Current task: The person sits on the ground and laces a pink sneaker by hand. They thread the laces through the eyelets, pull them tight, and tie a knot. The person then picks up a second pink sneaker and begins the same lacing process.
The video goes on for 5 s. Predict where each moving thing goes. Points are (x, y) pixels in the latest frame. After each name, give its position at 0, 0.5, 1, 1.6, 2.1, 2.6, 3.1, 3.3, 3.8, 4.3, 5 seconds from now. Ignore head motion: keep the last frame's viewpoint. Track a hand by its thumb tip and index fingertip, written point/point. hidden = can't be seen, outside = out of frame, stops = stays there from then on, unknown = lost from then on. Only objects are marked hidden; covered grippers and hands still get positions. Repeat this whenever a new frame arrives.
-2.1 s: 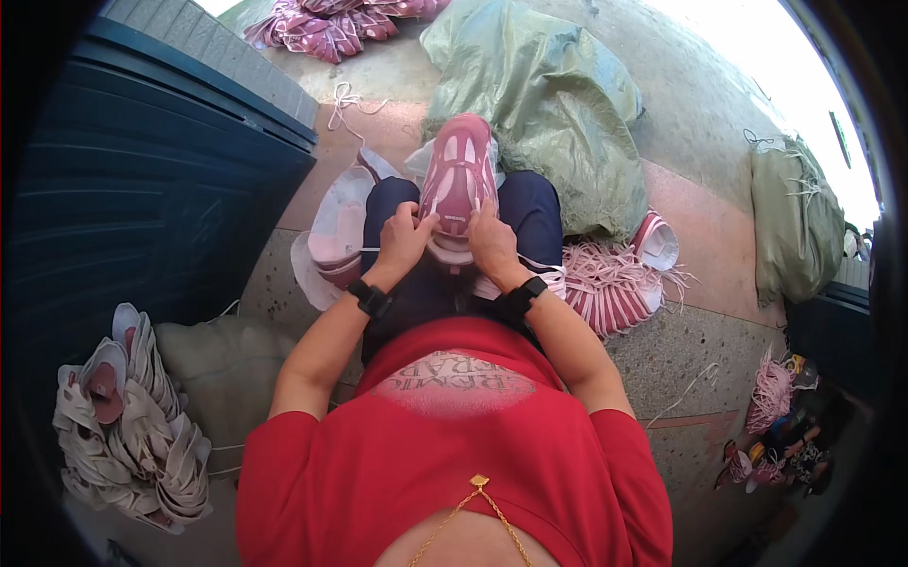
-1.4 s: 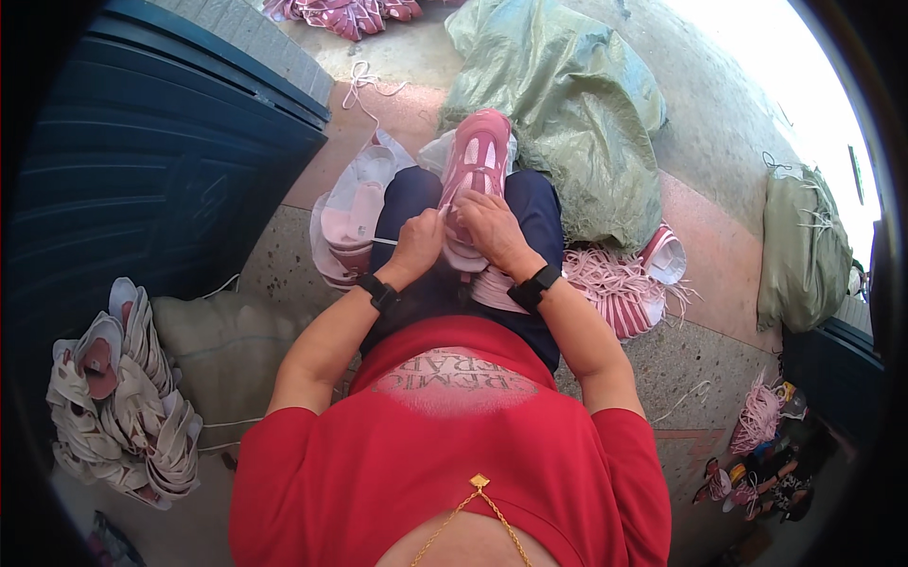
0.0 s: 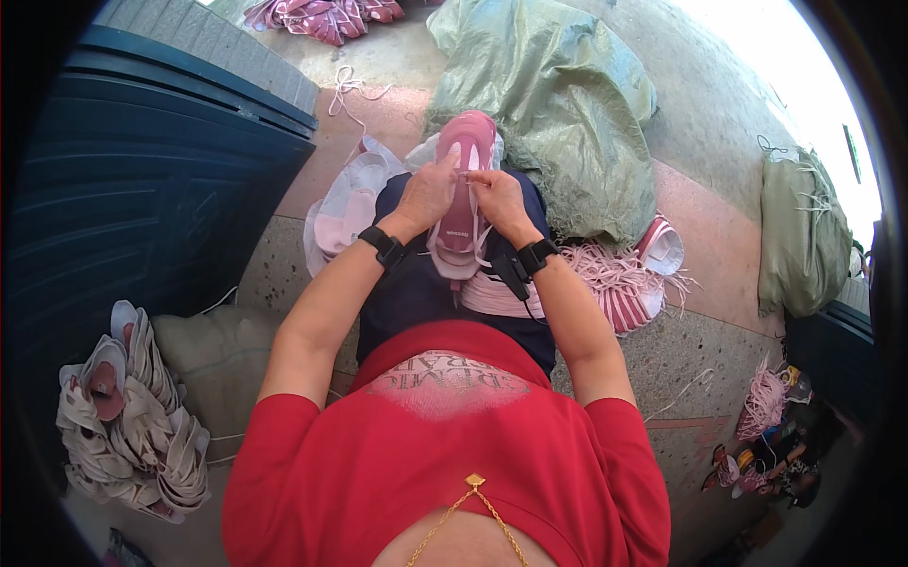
pale pink shoelace: (464, 174) (450, 176) (465, 194) (475, 193) (482, 170) (472, 170) (475, 174) (479, 176) (477, 175) (478, 182) (443, 168)
left hand: (450, 180)/(457, 152) (402, 159)/(407, 147) (36, 319)/(39, 319) (269, 148)/(274, 138) (476, 171)/(477, 174) (471, 170)/(472, 173) (469, 182)/(462, 179) (481, 188)/(466, 186) (467, 187)/(463, 186) (468, 199)/(464, 194) (429, 182)/(429, 185)
right hand: (474, 180)/(472, 173) (471, 196)/(484, 168) (721, 241)/(712, 227) (788, 213)/(780, 198) (489, 199)/(489, 200) (481, 184)/(480, 185) (475, 198)/(485, 186) (486, 195)/(486, 187) (486, 196)/(485, 190) (480, 203)/(477, 194) (454, 176)/(466, 175)

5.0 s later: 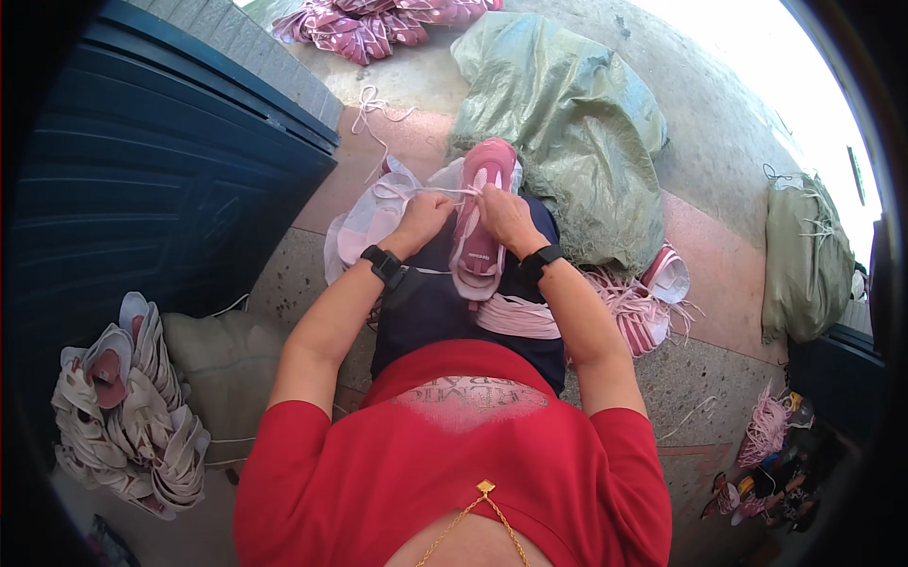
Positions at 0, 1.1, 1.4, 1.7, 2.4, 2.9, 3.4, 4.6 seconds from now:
pale pink shoelace: (465, 191) (475, 200) (473, 202) (474, 198) (496, 204) (481, 207) (489, 223) (570, 177)
left hand: (452, 204)/(451, 208) (469, 209)/(465, 204) (466, 210)/(466, 206) (467, 214)/(470, 206) (489, 210)/(489, 212) (461, 200)/(463, 198) (477, 205)/(477, 193) (497, 186)/(501, 177)
right hand: (476, 200)/(487, 200) (480, 207)/(480, 216) (472, 209)/(479, 213) (473, 218)/(480, 219) (509, 207)/(491, 202) (485, 220)/(471, 220) (459, 272)/(448, 276) unknown

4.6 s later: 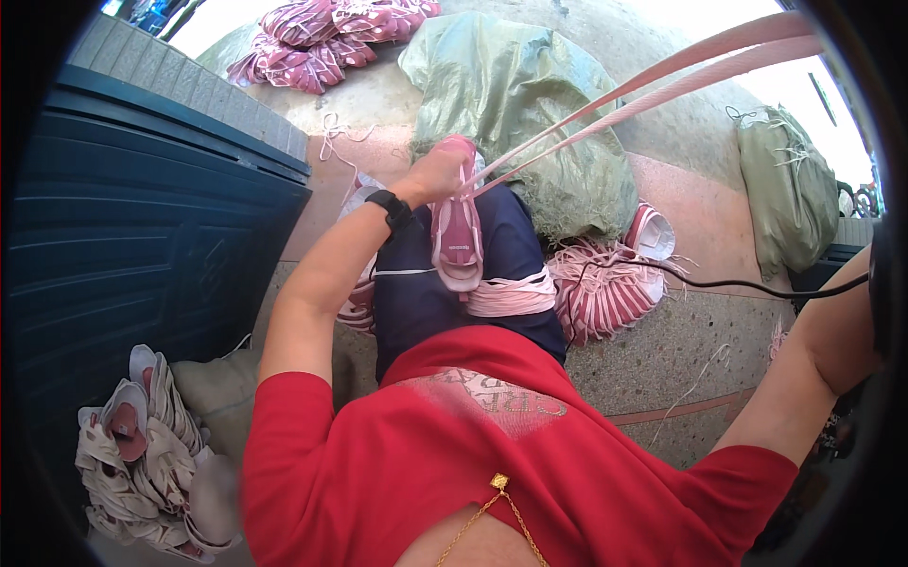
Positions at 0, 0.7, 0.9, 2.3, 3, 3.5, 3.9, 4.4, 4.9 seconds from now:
pale pink shoelace: (525, 153) (536, 132) (542, 131) (453, 203) (450, 203) (451, 203) (453, 202) (454, 204) (487, 201)
left hand: (459, 176)/(461, 168) (473, 186)/(475, 180) (474, 187)/(479, 180) (372, 186)/(376, 196) (423, 215)/(422, 216) (426, 204)/(422, 206) (435, 203)/(427, 206) (437, 215)/(435, 210) (473, 197)/(475, 184)

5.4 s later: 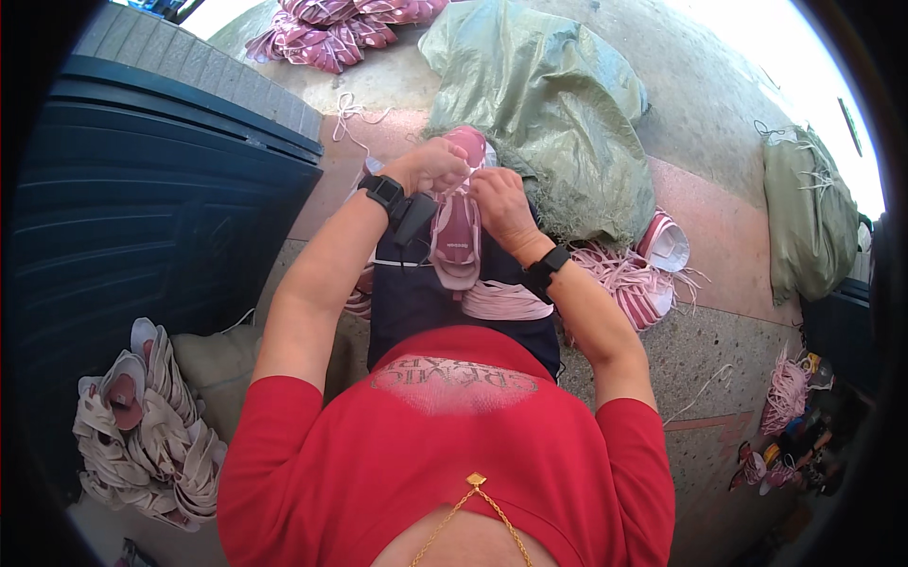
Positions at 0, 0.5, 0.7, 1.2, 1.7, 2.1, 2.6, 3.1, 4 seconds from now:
pale pink shoelace: (467, 181) (516, 196) (466, 195) (456, 194) (444, 199) (450, 189) (486, 186) (454, 208) (457, 200)
left hand: (470, 172)/(471, 162) (453, 191)/(455, 184) (451, 187)/(445, 184) (426, 200)/(424, 200) (436, 207)/(435, 201) (430, 207)/(433, 207) (442, 189)/(437, 183) (248, 96)/(247, 118) (435, 204)/(441, 210)

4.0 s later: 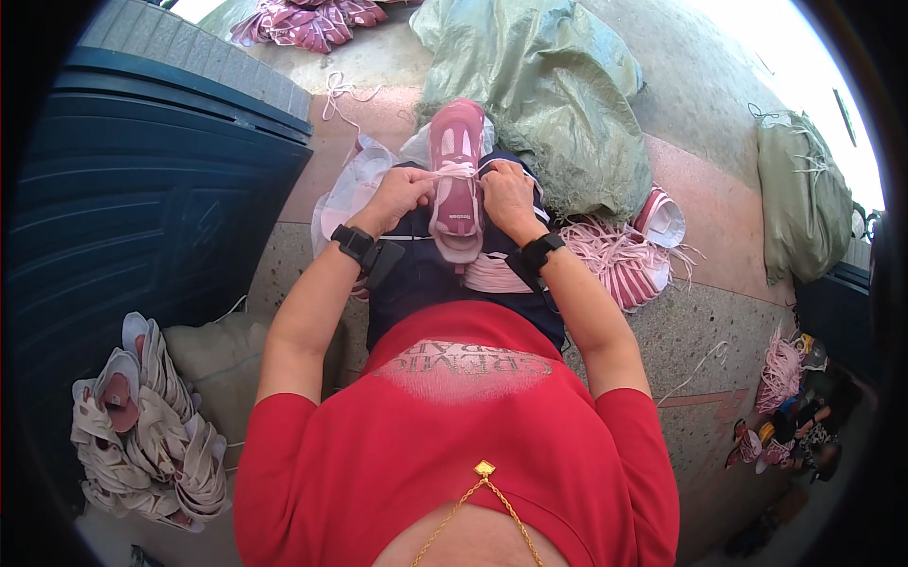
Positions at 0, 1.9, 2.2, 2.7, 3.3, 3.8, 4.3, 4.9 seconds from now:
pale pink shoelace: (457, 172) (482, 169) (470, 164) (473, 175) (447, 164) (468, 167) (456, 176) (456, 175)
left hand: (434, 176)/(440, 183) (485, 165)/(488, 148) (475, 146)/(471, 141) (444, 178)/(434, 173) (434, 185)/(432, 184) (424, 155)/(421, 159) (331, 69)/(329, 88) (384, 167)/(389, 173)
right hand: (486, 185)/(488, 186) (479, 194)/(475, 185) (494, 145)/(490, 141) (717, 72)/(700, 58) (441, 188)/(450, 187) unknown

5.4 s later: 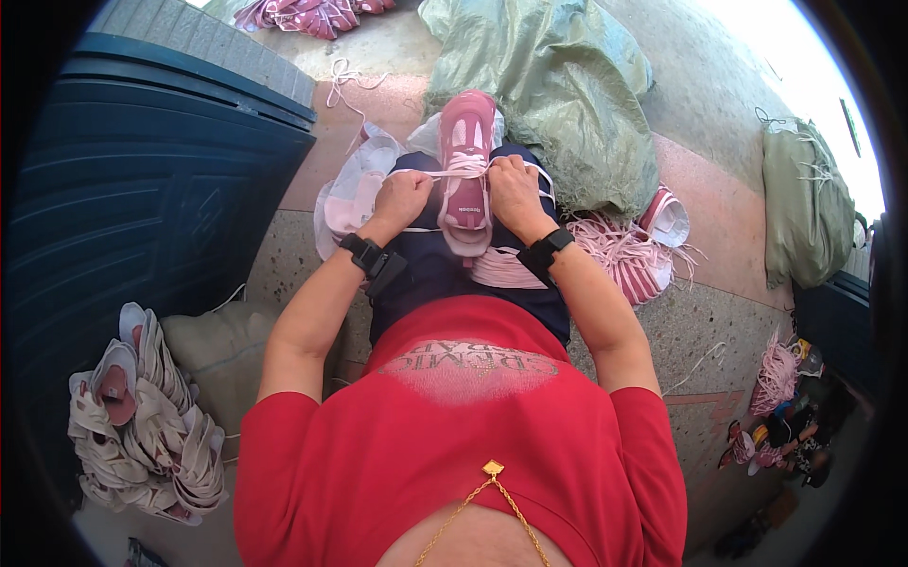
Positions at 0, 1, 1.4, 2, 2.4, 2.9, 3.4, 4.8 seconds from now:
pale pink shoelace: (465, 167) (466, 167) (470, 167) (472, 166) (484, 173) (474, 168) (474, 169) (470, 163)
left hand: (430, 179)/(428, 182) (439, 186)/(441, 177) (449, 185)/(452, 179) (457, 173)/(454, 172) (456, 179)/(452, 177) (463, 181)/(462, 180) (460, 185)/(460, 168) (459, 182)/(463, 160)
right hand: (495, 182)/(494, 177) (493, 188)/(497, 185) (498, 184)/(496, 181) (496, 164)/(497, 161) (575, 124)/(576, 129) (482, 188)/(488, 171) (493, 191)/(494, 181) (480, 178)/(478, 169)

